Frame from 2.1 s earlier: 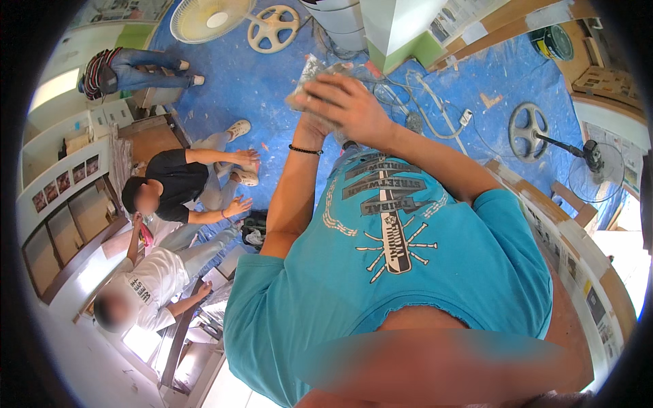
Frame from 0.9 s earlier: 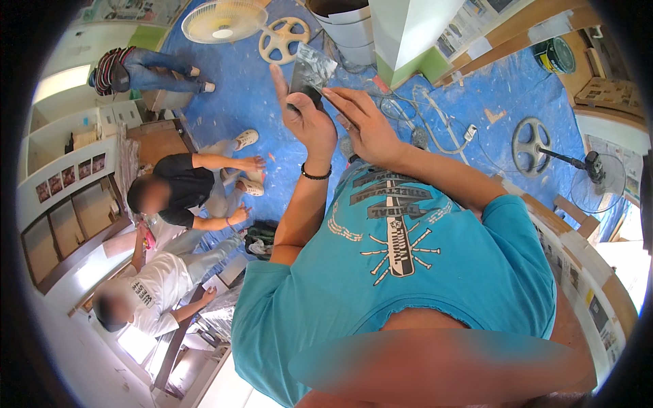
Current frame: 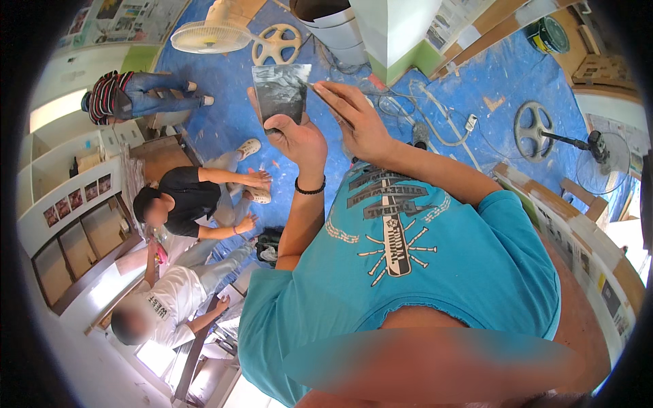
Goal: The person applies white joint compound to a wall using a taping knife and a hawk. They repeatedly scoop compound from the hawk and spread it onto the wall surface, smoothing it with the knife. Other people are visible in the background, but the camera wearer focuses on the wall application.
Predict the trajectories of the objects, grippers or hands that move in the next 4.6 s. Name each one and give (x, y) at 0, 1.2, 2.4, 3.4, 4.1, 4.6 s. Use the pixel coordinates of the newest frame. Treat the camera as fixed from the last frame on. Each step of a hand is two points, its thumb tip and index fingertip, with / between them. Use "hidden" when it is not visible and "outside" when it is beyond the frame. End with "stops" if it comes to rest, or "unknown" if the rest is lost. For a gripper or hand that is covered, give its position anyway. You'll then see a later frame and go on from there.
small metal putty scraper: (281, 94) (297, 108) (293, 113) (287, 117) (290, 115) (293, 114)
left hand: (267, 116)/(255, 91) (297, 120)/(295, 100) (299, 122)/(292, 104) (291, 123)/(287, 108) unknown

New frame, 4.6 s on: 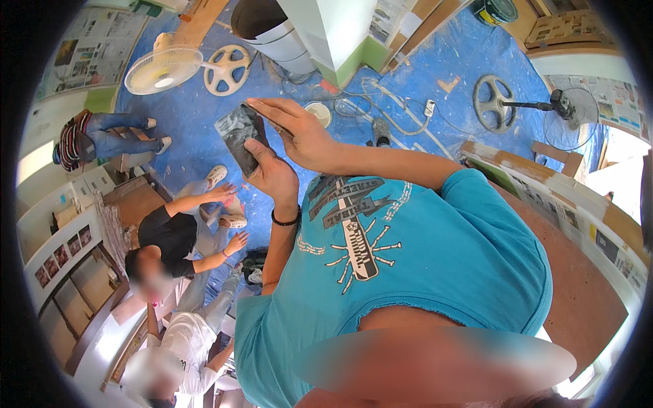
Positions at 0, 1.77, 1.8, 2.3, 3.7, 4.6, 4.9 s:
small metal putty scraper: (243, 136) (258, 139) (258, 140) (248, 129) (335, 144) hidden hidden
wide metal scraper plate (hawk): (270, 119) (270, 104) (273, 102) (285, 99) (373, 158) (403, 169) (404, 167)
left hand: (249, 139)/(244, 127) (252, 145)/(250, 131) (254, 144)/(251, 131) (250, 135)/(253, 126) (331, 144)/(333, 144) (329, 115)/(328, 121) (330, 117)/(328, 120)
right hand: (280, 125)/(253, 103) (274, 113)/(253, 93) (274, 109)/(254, 90) (287, 104)/(278, 86) (381, 146)/(372, 149) (407, 154)/(410, 160) (408, 152)/(412, 158)

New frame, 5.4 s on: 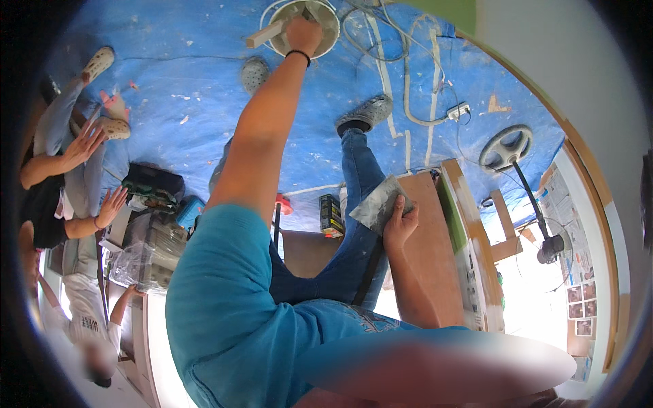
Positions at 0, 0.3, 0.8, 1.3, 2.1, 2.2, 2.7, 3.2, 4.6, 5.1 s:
small metal putty scraper: (307, 17) (300, 34) (279, 55) (260, 113) (283, 333) (281, 402) hidden outside outside outside
wide metal scraper plate (hawk): (381, 206) (375, 196) (375, 82) (357, 51) (341, 75) (364, 117) hidden outside outside outside
left hand: (313, 21)/(307, 25) (298, 40)/(292, 43) (269, 73)/(269, 57) (246, 144)/(256, 112) (226, 320)/(250, 365) (224, 373)/outside unknown
right hand: (401, 196)/(399, 200) (393, 186)/(394, 183) (392, 77)/(394, 69) (374, 40)/(375, 29) (385, 78)/(372, 26) (437, 153)/(405, 24) unknown

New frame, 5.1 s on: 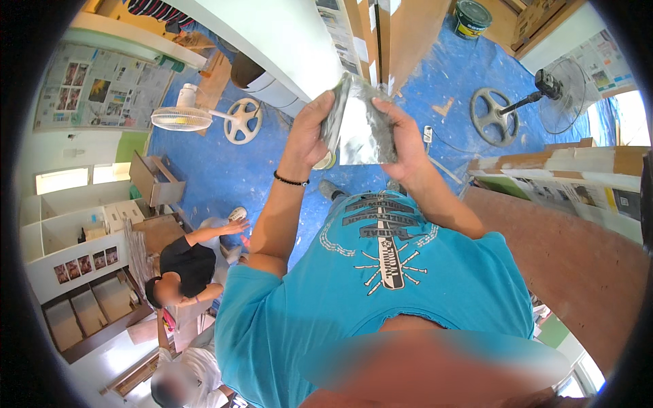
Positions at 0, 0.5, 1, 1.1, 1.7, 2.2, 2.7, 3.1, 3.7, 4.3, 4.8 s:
small metal putty scraper: (334, 114) (335, 128) (335, 111) (326, 101) (364, 107) (333, 93) (327, 106) (385, 122) (377, 93) (359, 53) (369, 50)
wide metal scraper plate (hawk): (365, 124) (413, 95) (376, 138) (374, 139) (409, 108) (403, 96) (429, 98) (440, 95) (450, 59) (482, 49) (494, 44)
left hand: (323, 94)/(347, 92) (319, 121)/(320, 113) (320, 101)/(319, 98) (306, 99)/(309, 91) (355, 140)/(376, 122) (309, 95)/(316, 79) (302, 101)/(312, 94) (369, 144)/(392, 112) (367, 111)/(373, 89) (362, 57)/(356, 49) (372, 53)/(360, 44)
right hand: (376, 102)/(361, 100) (447, 83)/(431, 74) (388, 107)/(370, 102) (394, 108)/(373, 103) (430, 88)/(407, 85) (429, 81)/(416, 73) (453, 86)/(439, 81) (467, 88)/(454, 82) (476, 51)/(462, 46) (486, 39)/(475, 38) (496, 34)/(487, 38)

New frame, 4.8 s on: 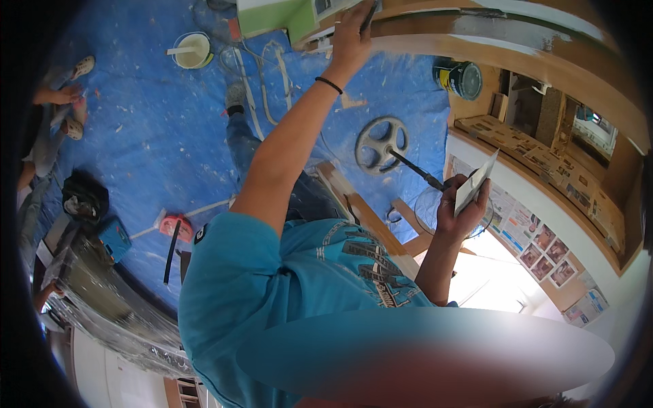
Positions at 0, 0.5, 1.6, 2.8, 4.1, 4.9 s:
small metal putty scraper: (368, 16) (366, 15) (357, 23) (333, 29) (363, 25) (409, 108)
wide metal scraper plate (hawk): (475, 184) (474, 184) (470, 189) (466, 190) (469, 191) (462, 163)
left hand: (365, 22)/(371, 2) (362, 22)/outside (353, 26)/(357, 7) (332, 32)/(339, 17) (358, 27)/(368, 8) (380, 134)/(415, 125)
right hand: (489, 182)/(478, 172) (488, 182)/(474, 173) (485, 184)/(472, 173) (482, 183)/(469, 175) (486, 187)/(475, 180) (475, 153)/(471, 129)

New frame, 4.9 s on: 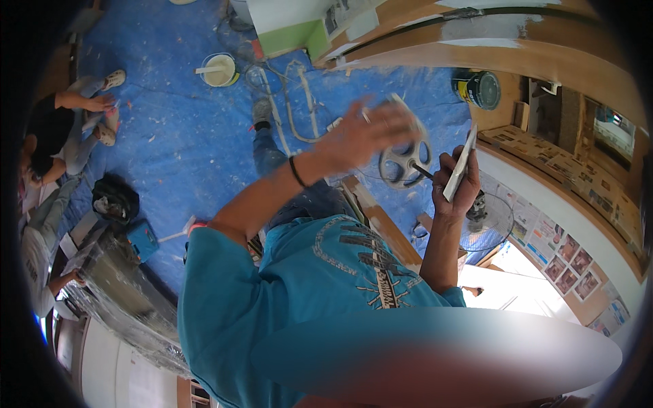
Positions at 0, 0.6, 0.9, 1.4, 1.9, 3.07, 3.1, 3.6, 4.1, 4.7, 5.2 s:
small metal putty scraper: (404, 115) (360, 48) (361, 119) (422, 170) (464, 216) (537, 33) (532, 11) outside outside outside outside
wide metal scraper plate (hawk): (460, 164) (465, 170) (461, 153) (473, 172) (468, 177) (457, 166) (450, 163) (421, 153) (423, 159) (421, 155) (418, 151)
left hand: (381, 140)/(410, 130) (378, 53)/(383, 36) (343, 104)/(356, 96) (428, 144)/(426, 135) (431, 233)/(464, 240) (501, 27)/(544, 48) outside/(536, 42) outside outside outside/(448, 1) outside
right hand: (473, 153)/(467, 130) (483, 162)/(473, 153) (488, 162)/(480, 140) (501, 184)/(473, 150) (486, 182)/(472, 161) (478, 182)/(471, 166) (469, 181)/(462, 165) (441, 170)/(431, 154) (441, 175)/(432, 160) (440, 172)/(431, 156) (437, 168)/(428, 152)

